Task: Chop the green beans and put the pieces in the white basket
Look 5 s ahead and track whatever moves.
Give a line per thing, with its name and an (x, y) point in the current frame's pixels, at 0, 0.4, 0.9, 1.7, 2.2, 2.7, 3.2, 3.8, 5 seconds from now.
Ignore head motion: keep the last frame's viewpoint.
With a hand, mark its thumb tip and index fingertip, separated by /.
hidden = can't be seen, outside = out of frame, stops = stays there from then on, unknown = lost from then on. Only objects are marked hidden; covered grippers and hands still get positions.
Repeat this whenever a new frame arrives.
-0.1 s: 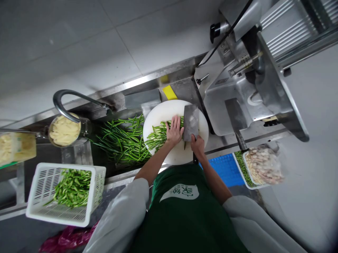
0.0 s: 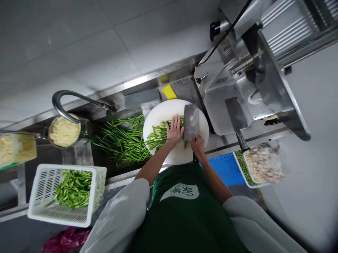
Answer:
steel cleaver: (191, 126) (188, 120) (210, 119) (199, 124) (193, 118) (198, 122) (201, 125) (189, 133) (94, 178)
bunch of cut green beans: (164, 134) (163, 134) (169, 132) (168, 132) (167, 132) (173, 130) (173, 131) (172, 129) hidden
left hand: (184, 128)/(180, 117) (183, 127)/(180, 117) (189, 134)/(189, 130) (192, 126)/(188, 115) (190, 126)/(186, 115) (164, 139)/(152, 132) (173, 144)/(162, 134) (194, 135)/(185, 127) unknown
right hand: (192, 135)/(193, 138) (190, 130)/(190, 133) (211, 130)/(210, 134) (202, 134)/(203, 137) (198, 127)/(200, 130) (206, 137)/(205, 134) (205, 136)/(207, 139) (191, 146)/(192, 146) (103, 185)/(110, 184)

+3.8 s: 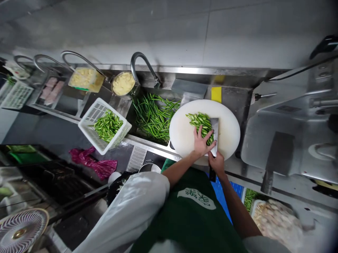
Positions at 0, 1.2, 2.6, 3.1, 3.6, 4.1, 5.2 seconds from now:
steel cleaver: (214, 139) (124, 126) (192, 122) (103, 119) (170, 117) (196, 140) (197, 137)
small pile of cut green beans: hidden (161, 121) (188, 113) (88, 119) hidden hidden hidden
right hand: (208, 151)/(209, 153) (127, 134)/(130, 137) (187, 133)/(187, 137) (107, 123)/(111, 125) (169, 129)/(172, 132) (190, 151)/(191, 155) (192, 150)/(191, 155)

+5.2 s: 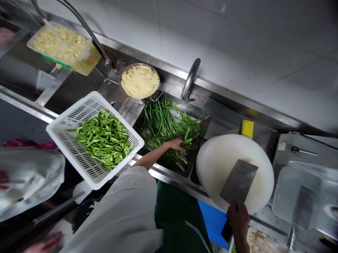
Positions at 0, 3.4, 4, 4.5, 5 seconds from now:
left hand: (183, 146)/(183, 141) (166, 127)/(165, 125) (179, 145)/(179, 138) (192, 146)/(191, 141) (188, 144)/(185, 140)

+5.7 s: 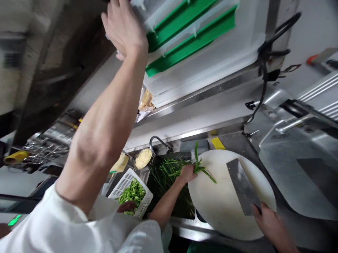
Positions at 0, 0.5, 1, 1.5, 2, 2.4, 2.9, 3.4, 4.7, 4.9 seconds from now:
steel cleaver: (244, 188) (261, 195) (265, 197) (265, 199) (262, 197) (263, 198) (263, 200) (264, 200) (271, 205) (269, 204)
bunch of whole green beans: (200, 167) (225, 179) (227, 180) (225, 180) (225, 180) (225, 182) (218, 180) (218, 180) (222, 178) (217, 177)
single green bean: hidden hidden hidden (218, 148) (212, 163) (207, 156) (192, 147) (190, 142) (203, 164) (203, 163)
left hand: (173, 147)/(175, 149) (230, 176)/(228, 171) (224, 168)/(231, 168) (209, 151)/(207, 150) (212, 165)/(211, 171) (217, 178)/(215, 177) (201, 155)/(196, 149) (199, 146)/(198, 144) (227, 171)/(229, 171) (211, 161)/(212, 162)
right hand: (253, 205)/(254, 212) (269, 217)/(271, 220) (277, 220)/(279, 222) (277, 223)/(281, 227) (273, 220)/(276, 224) (274, 220)/(277, 225) (275, 223)/(280, 231) (276, 224)/(278, 231) (288, 232)/(296, 243) (287, 233)/(293, 243)

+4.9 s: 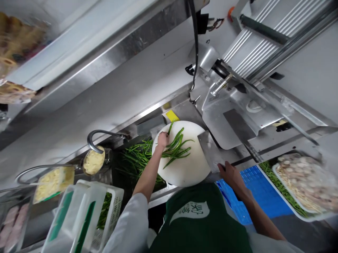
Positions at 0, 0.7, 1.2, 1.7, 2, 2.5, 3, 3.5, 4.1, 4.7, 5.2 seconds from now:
bunch of whole green beans: (176, 149) (176, 149) (177, 149) (177, 149) (178, 149) (178, 149) (180, 149) (181, 150) (187, 144) (185, 149) (182, 151)
left hand: (168, 136)/(170, 137) (160, 140)/(159, 140) (182, 133)/(179, 130) (176, 158)/(178, 156) (175, 152)/(175, 150) (171, 154)/(169, 153) (182, 160)/(178, 140) (180, 157)/(191, 161) (189, 154)/(183, 142) (171, 154)/(168, 149) (171, 146)/(171, 145)
right hand: (220, 165)/(223, 169) (219, 164)/(222, 167) (218, 164)/(221, 167) (217, 162)/(221, 165) (217, 161)/(220, 164) (217, 162)/(221, 164) (217, 161)/(221, 164) (218, 161)/(221, 164) (220, 158)/(223, 160) (217, 161)/(218, 162) (219, 161)/(221, 162)

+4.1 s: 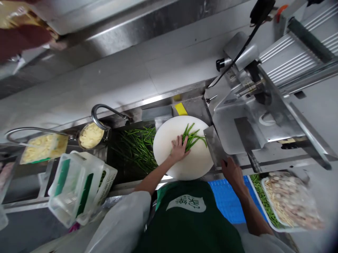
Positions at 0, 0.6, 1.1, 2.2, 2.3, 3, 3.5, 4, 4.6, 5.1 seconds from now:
bunch of whole green beans: (190, 139) (187, 144) (186, 145) (186, 145) (186, 145) (186, 146) stops
left hand: (191, 149)/(188, 136) (174, 146)/(171, 140) (176, 138)/(176, 137) (173, 143)/(173, 141) (173, 144)/(174, 142) (180, 150)/(182, 149) (183, 162)/(184, 160) (174, 135)/(175, 135) (178, 144)/(179, 144) (181, 148)/(173, 140)

